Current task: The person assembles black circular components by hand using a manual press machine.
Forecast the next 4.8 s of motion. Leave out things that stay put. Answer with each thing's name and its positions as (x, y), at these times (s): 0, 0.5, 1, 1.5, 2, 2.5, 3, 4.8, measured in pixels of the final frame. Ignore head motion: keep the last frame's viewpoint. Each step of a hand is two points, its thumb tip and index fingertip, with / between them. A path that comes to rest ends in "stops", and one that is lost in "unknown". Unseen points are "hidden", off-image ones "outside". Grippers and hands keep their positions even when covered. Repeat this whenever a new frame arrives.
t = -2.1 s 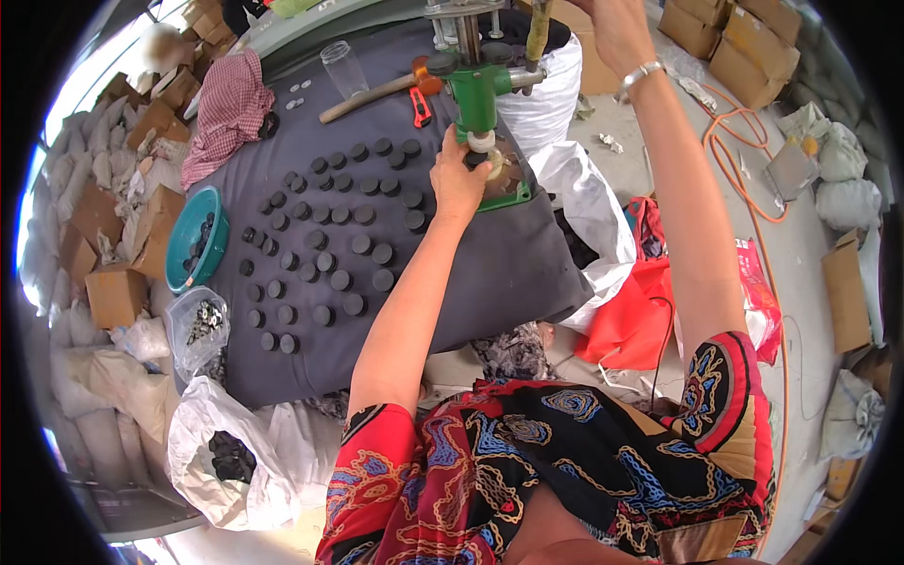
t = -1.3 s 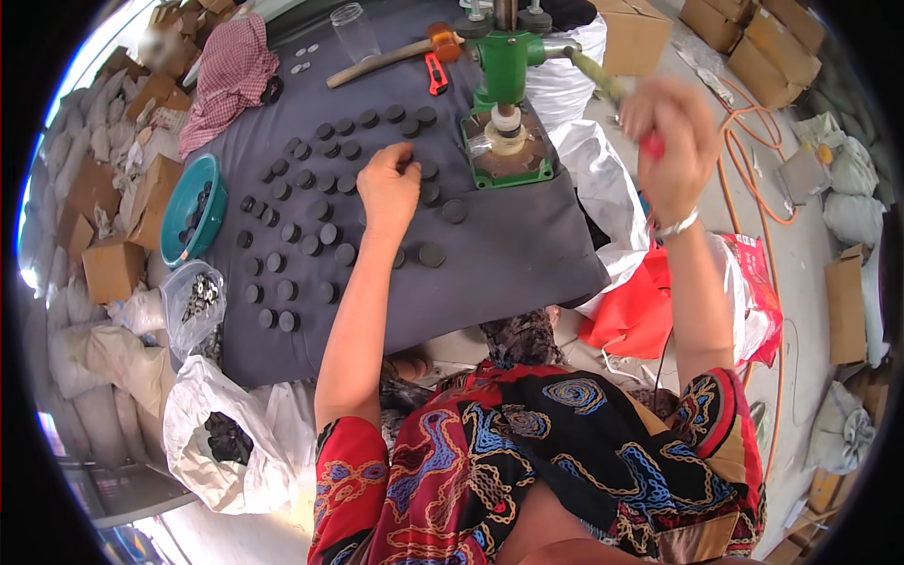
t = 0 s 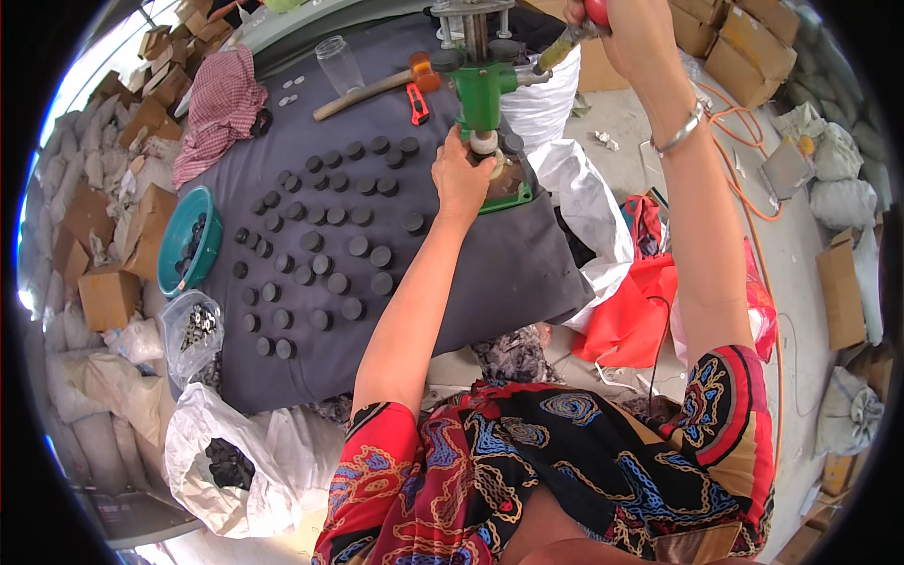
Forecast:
press lever with red knob: (561, 48) (571, 121) (561, 48) (561, 43) (565, 63) (566, 111) (565, 50) (559, 52)
black round cap: (414, 222) (414, 222) (425, 198) (477, 155) (482, 157) hidden hidden hidden
black round cap: (443, 234) (443, 234) (443, 234) (443, 234) (443, 234) (443, 234) (457, 168) hidden
left hand: (493, 162)/(459, 127) (414, 203)/(408, 176) (433, 206)/(419, 167) (488, 165)/(460, 120) (501, 162)/(463, 121) (437, 223)/(429, 194) (461, 178)/(447, 141) (430, 278)/(436, 247)
right hand: outside (606, 168)/(589, 160) outside outside outside (606, 149)/(587, 142) outside outside

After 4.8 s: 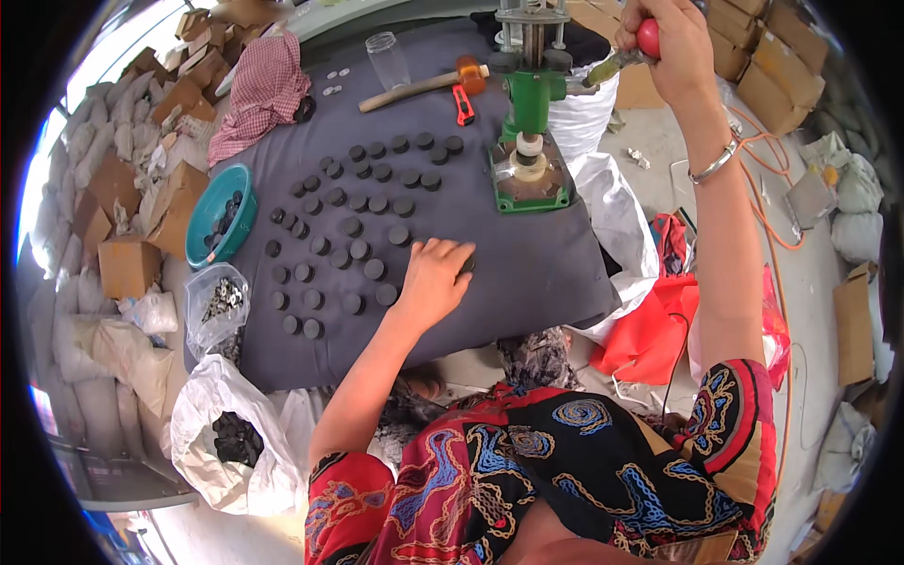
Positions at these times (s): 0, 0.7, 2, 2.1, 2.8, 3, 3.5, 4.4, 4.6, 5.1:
press lever with red knob: (606, 69) (605, 66) (607, 75) (605, 74) (604, 71) (607, 71) (606, 130) (602, 65) stops
black round cap: (466, 263) (518, 156) hidden hidden hidden hidden hidden hidden hidden hidden
black round cap: (419, 250) (419, 250) hidden hidden (514, 163) (521, 159) hidden hidden hidden hidden
black round cap: (431, 179) (431, 179) (431, 179) (431, 179) (431, 179) (431, 179) (431, 179) (463, 177) (470, 176) (521, 158)
left hand: (463, 276)/(472, 246) (532, 168)/(506, 128) (459, 234)/(455, 217) (462, 232)/(458, 214) (518, 175)/(503, 139) (528, 170)/(508, 132) (503, 169)/(488, 135) (455, 199)/(454, 182) (478, 186)/(464, 154) (533, 168)/(506, 126)
right hand: outside outside outside outside outside outside (641, 172)/(627, 162) outside outside outside

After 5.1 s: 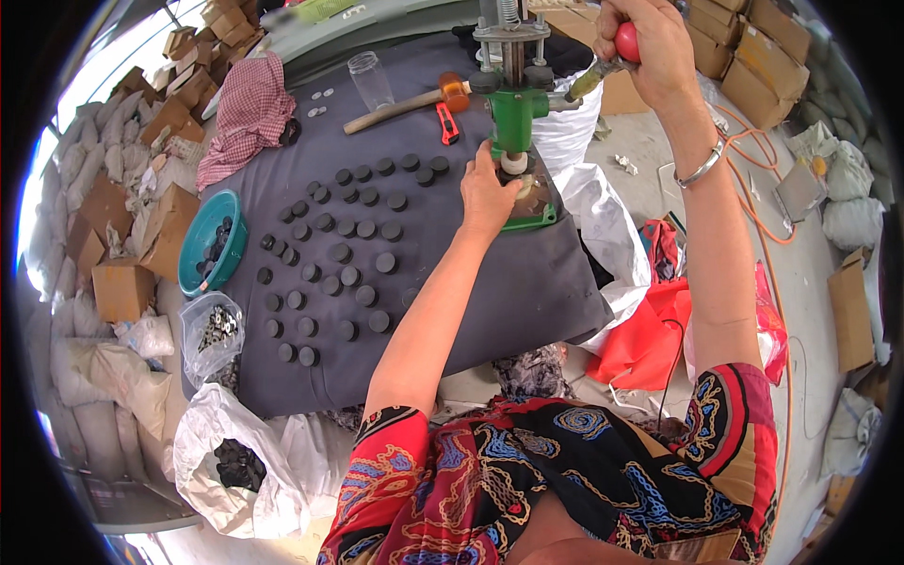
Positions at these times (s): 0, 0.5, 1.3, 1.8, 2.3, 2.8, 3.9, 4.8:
press lever with red knob: (588, 81) (586, 105) (594, 92) (590, 90) (587, 90) (586, 87) (593, 156) (595, 77)
black round cap: (439, 165) (439, 165) (470, 171) (491, 175) (506, 175) (504, 176) hidden hidden
left hand: (519, 183)/(490, 142) (518, 179)/(487, 142) (447, 173)/(448, 167) (496, 183)/(480, 142) (522, 182)/(495, 148) (525, 180)/(498, 148) (525, 185)/(494, 149) (459, 192)/(448, 166)
right hand: outside (629, 73)/(601, 69) (624, 30)/(597, 30) (618, 22)/(589, 21) (621, 20)/(589, 19) (616, 8)/(587, 11) (607, 203)/(601, 201) (640, 16)/(608, 15)

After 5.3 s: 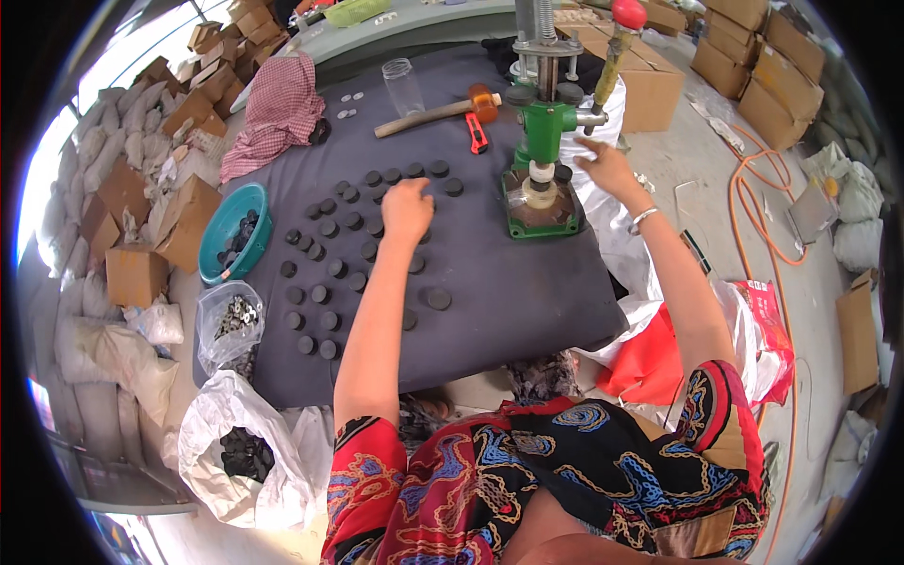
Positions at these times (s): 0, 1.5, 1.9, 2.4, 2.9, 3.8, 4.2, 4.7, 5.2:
press lever with red knob: (609, 73) (616, 87) (618, 122) (625, 164) (617, 107) (616, 114) (624, 165) (624, 111) (619, 109)
black round cap: (453, 186) (534, 190) (536, 189) hidden hidden hidden hidden hidden hidden
black round cap: (429, 215) (429, 215) (429, 215) (429, 215) (465, 205) (533, 187) hidden hidden hidden
black round cap: (438, 168) (438, 168) (438, 168) (438, 168) (438, 168) (438, 168) (438, 168) (474, 179) (513, 193)
left hand: (427, 196)/(425, 177) (541, 202)/(521, 154) (549, 198)/(517, 154) (489, 192)/(480, 166) (442, 210)/(439, 196) (549, 194)/(520, 154) (494, 180)/(488, 153) (464, 188)/(464, 179) (520, 205)/(507, 171)
right hand: (581, 155)/(582, 139) outside (653, 84)/(624, 68) (636, 224)/(623, 211) (645, 28)/(612, 29) (664, 46)/(624, 44) (634, 217)/(622, 205) (652, 36)/(616, 35) (660, 31)/(631, 38)

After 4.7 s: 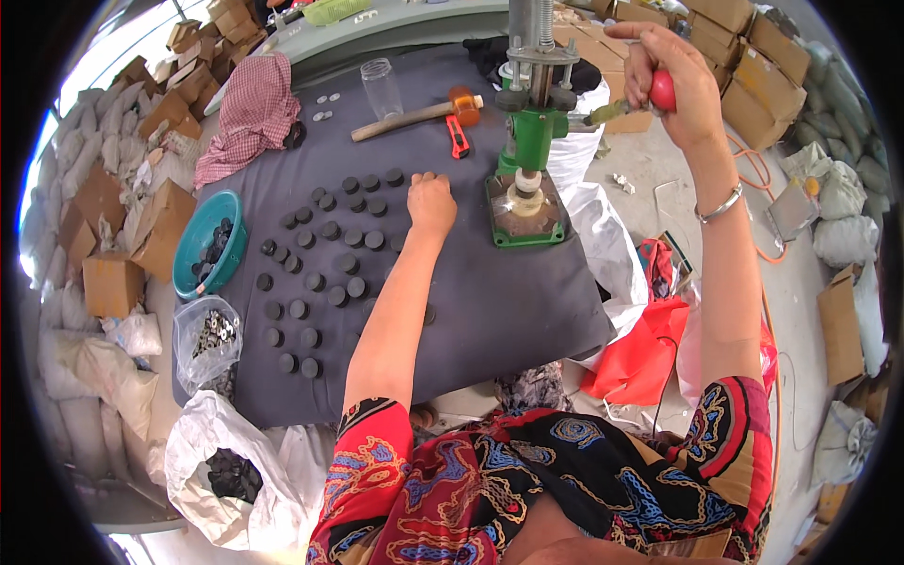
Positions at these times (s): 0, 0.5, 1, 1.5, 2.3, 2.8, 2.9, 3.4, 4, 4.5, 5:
press lever with red knob: (609, 112) (608, 112) (607, 114) (607, 163) (606, 113) (606, 116) (609, 117) (609, 140) (606, 129) (604, 119) (608, 119)
black round cap: (456, 185) (494, 197) (516, 190) hidden hidden hidden hidden hidden hidden hidden hidden
black round cap: (394, 177) (394, 177) (394, 177) (394, 177) (449, 190) (512, 193) (519, 192) (517, 191) hidden hidden hidden
black round cap: (398, 242) (398, 242) (398, 242) (398, 242) (398, 242) (398, 242) (398, 242) (398, 242) (432, 227) (456, 217) (489, 199)
left hand: (440, 191)/(440, 181) (499, 209)/(485, 173) (526, 198)/(497, 156) (494, 189)/(479, 151) (447, 200)/(444, 186) (511, 203)/(499, 162) (517, 201)/(503, 159) (525, 198)/(497, 160) (402, 243)/(406, 230) (450, 225)/(447, 202) (487, 207)/(474, 176)
right hand: (648, 38)/(610, 35) (657, 33)/(626, 39) (650, 36)/(616, 40) (622, 227)/(610, 214) (651, 49)/(613, 50) (649, 48)/(611, 48) (650, 49)/(611, 48) (653, 126)/(619, 120) (646, 91)/(616, 90) (647, 54)/(611, 53) (650, 53)/(610, 49)

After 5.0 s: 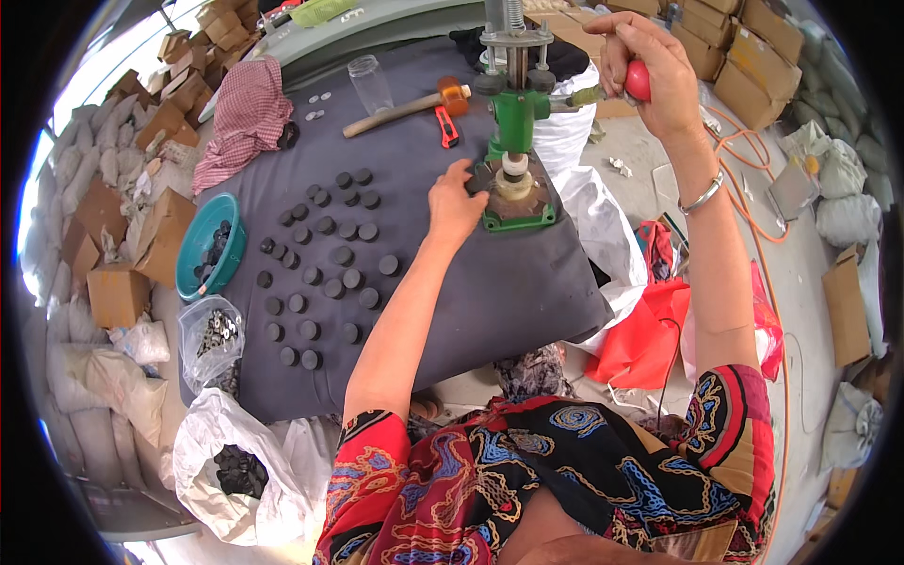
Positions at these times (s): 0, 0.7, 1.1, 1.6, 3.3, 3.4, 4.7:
press lever with red knob: (586, 96) (585, 95) (586, 148) (583, 110) (589, 150) (591, 149) (586, 96)
black round cap: (477, 184) (504, 173) hidden hidden hidden hidden hidden
black round cap: (420, 299) (420, 299) (420, 299) (420, 299) (420, 299) (420, 299) (505, 173)
left hand: (479, 194)/(464, 163) (512, 182)/(490, 150) (501, 185)/(475, 148) (392, 267)/(393, 244) (475, 183)/(458, 150) (461, 189)/(448, 157) (504, 182)/(487, 147)
right hand: (623, 27)/(584, 27) (625, 28)/(586, 27) (609, 185)/(592, 178) (621, 73)/(592, 70) (603, 203)/(594, 196) (604, 199)/(593, 193) (621, 29)/(585, 27)

